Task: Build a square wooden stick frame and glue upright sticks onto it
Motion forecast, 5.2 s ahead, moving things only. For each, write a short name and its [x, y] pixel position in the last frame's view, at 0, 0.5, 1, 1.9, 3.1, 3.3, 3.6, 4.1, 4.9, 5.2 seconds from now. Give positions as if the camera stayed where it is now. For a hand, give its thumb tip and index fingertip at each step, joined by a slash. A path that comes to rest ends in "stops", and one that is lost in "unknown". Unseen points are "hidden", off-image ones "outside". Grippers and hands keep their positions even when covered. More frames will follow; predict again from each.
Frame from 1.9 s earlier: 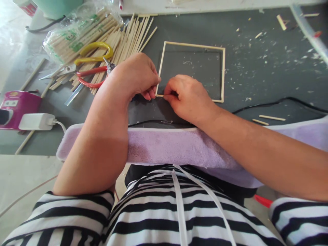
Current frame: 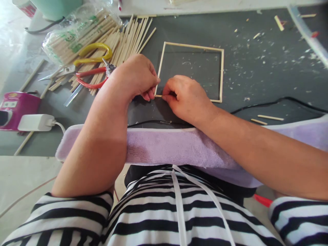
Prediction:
three-sided wooden stick frame: [194, 46] [194, 46] [194, 47] [192, 42] [188, 39] [187, 38] [187, 37] [188, 39] [190, 38] [196, 40]
left hand: [155, 83]/[156, 90] [156, 82]/[157, 90] [155, 84]/[158, 91] [157, 80]/[158, 85] [157, 80]/[160, 85] [158, 80]/[159, 85] [158, 80]/[158, 85] [156, 80]/[158, 83] [158, 79]/[160, 84] [158, 81]/[161, 85]

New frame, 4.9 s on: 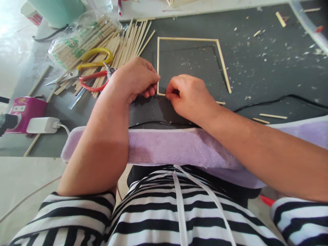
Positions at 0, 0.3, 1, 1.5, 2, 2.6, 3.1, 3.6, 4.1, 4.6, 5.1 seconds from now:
three-sided wooden stick frame: [188, 40] [194, 42] [199, 47] [200, 43] [199, 41] stops

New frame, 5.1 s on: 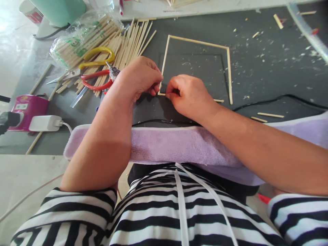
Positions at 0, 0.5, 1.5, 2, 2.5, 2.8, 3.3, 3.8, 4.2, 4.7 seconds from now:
three-sided wooden stick frame: [199, 42] [202, 38] [201, 35] [200, 38] [200, 39] [200, 39] [198, 36] [201, 37] [199, 37] [199, 38]

